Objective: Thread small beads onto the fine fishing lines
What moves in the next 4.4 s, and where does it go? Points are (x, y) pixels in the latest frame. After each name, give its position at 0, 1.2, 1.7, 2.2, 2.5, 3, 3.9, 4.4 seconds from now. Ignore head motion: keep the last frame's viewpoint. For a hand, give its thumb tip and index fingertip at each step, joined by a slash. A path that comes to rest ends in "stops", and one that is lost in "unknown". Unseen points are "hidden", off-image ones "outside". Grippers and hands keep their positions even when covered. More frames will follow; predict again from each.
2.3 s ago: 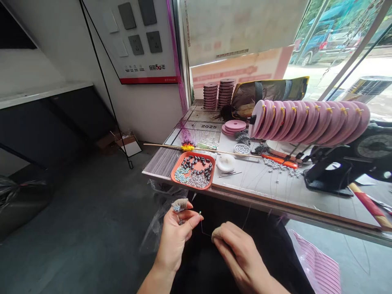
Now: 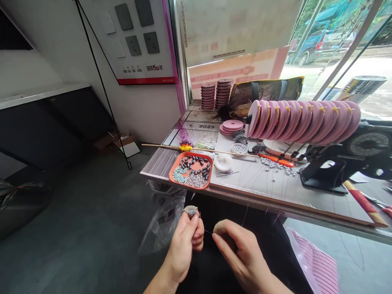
bundle of thin gray tubes with blue tips: (192, 213) hidden (196, 229) (190, 226) (191, 211) (192, 214) (191, 216) (191, 219)
fine fishing line: (208, 232) (207, 232) (211, 223) (207, 224) (205, 225) (205, 231) stops
right hand: (216, 234)/(219, 247) (215, 234)/(218, 244) (219, 225)/(218, 232) (216, 243)/(224, 265) (216, 234)/(215, 247) (213, 236)/(222, 255) (213, 234)/(223, 254) (214, 232)/(222, 254)

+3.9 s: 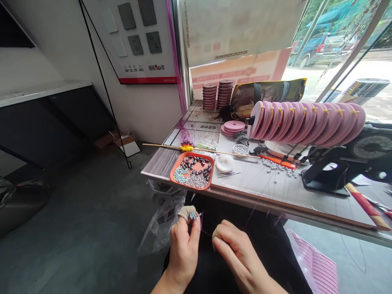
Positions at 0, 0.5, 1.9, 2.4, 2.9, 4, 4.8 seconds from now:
fine fishing line: (206, 232) (207, 230) (207, 221) (211, 215) (211, 225) (211, 218) hidden
left hand: (199, 219)/(200, 221) (199, 221)/(201, 221) (199, 211)/(201, 220) (204, 216)/(205, 225) (206, 223)/(209, 224) (206, 221)/(206, 224) (191, 204)/(195, 215)
right hand: (215, 235)/(224, 256) (216, 233)/(224, 255) (219, 230)/(218, 241) (219, 224)/(220, 235) (216, 227)/(218, 241) (219, 225)/(222, 242) (211, 233)/(213, 246)

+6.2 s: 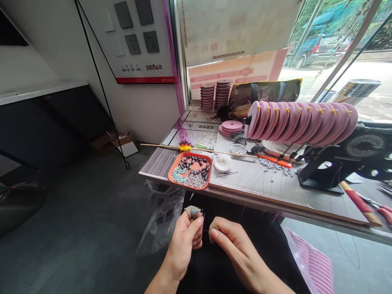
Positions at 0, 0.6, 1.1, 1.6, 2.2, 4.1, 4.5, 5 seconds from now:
bundle of thin gray tubes with blue tips: (194, 214) (196, 217) (197, 217) (182, 209) (178, 224) (177, 201) (184, 205) (192, 209)
fine fishing line: (206, 230) (211, 218) hidden hidden hidden hidden hidden hidden
left hand: (204, 216)/(200, 224) (206, 217)/(202, 225) (207, 218)/(209, 223) (193, 216)/(190, 213) (198, 232)/(187, 238) (199, 204)/(193, 207) (200, 161)/(198, 163) (210, 218)/(208, 218)
right hand: (211, 230)/(217, 250) (216, 219)/(222, 236) (210, 228)/(206, 222) (217, 228)/(218, 240) (232, 218)/(230, 226) (199, 232)/(198, 237) (208, 219)/(210, 228) (226, 218)/(223, 225)

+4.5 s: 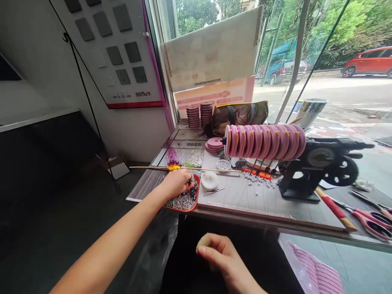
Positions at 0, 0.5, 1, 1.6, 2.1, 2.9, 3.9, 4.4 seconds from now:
bundle of thin gray tubes with blue tips: (173, 234) (182, 238) (185, 252) (188, 257) (182, 247) (184, 257) (187, 250) (191, 256)
small black bead piece: hidden (199, 243) (197, 252) (200, 253) (202, 255) hidden hidden hidden
left hand: (190, 183)/(188, 185) (201, 246)/(199, 247) (198, 254)/(199, 254) (202, 255)/(202, 256) (197, 251)/(196, 257) (188, 243)/(193, 235) (195, 248)/(195, 259) (197, 252)/(198, 260)
right hand: (197, 248)/(201, 258) (214, 245)/(213, 254) (211, 250)/(210, 261) (207, 250)/(201, 257) (204, 256)/(202, 259) (205, 252)/(205, 263) (203, 262)/(200, 271) (207, 253)/(203, 262)

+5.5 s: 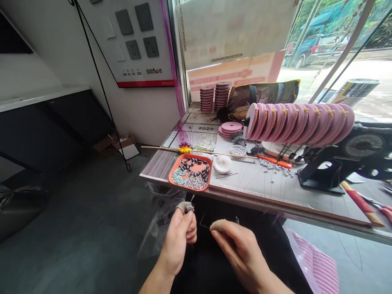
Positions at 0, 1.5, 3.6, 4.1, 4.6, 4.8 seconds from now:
bundle of thin gray tubes with blue tips: (189, 210) (194, 215) hidden (201, 218) (178, 217) (169, 217)
left hand: (196, 208)/(191, 220) (203, 217)/(202, 223) unknown
right hand: (215, 232)/(211, 237) (218, 223)/(218, 234) (273, 183)/(257, 162) (222, 246)/(221, 243) (215, 243)/(218, 252) (226, 221)/(227, 231)

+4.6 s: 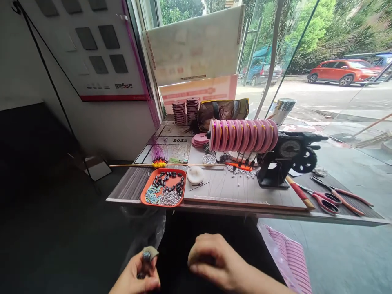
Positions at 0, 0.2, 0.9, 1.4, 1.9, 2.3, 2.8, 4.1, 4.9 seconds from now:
bundle of thin gray tubes with blue tips: (152, 247) (143, 248) (167, 253) (170, 246) (165, 244) (167, 248) (167, 248) (159, 250) (147, 232)
thin metal needle: hidden hidden hidden hidden (182, 241) (185, 249) (185, 249) hidden hidden
right hand: (188, 269)/(194, 278) (197, 240)/(201, 250) (204, 176)/(204, 182) (204, 172)/(204, 178) (194, 243)/(197, 255) (195, 256)/(197, 269) (195, 253)/(196, 268) (181, 258)/(185, 264) (189, 257)/(187, 269)

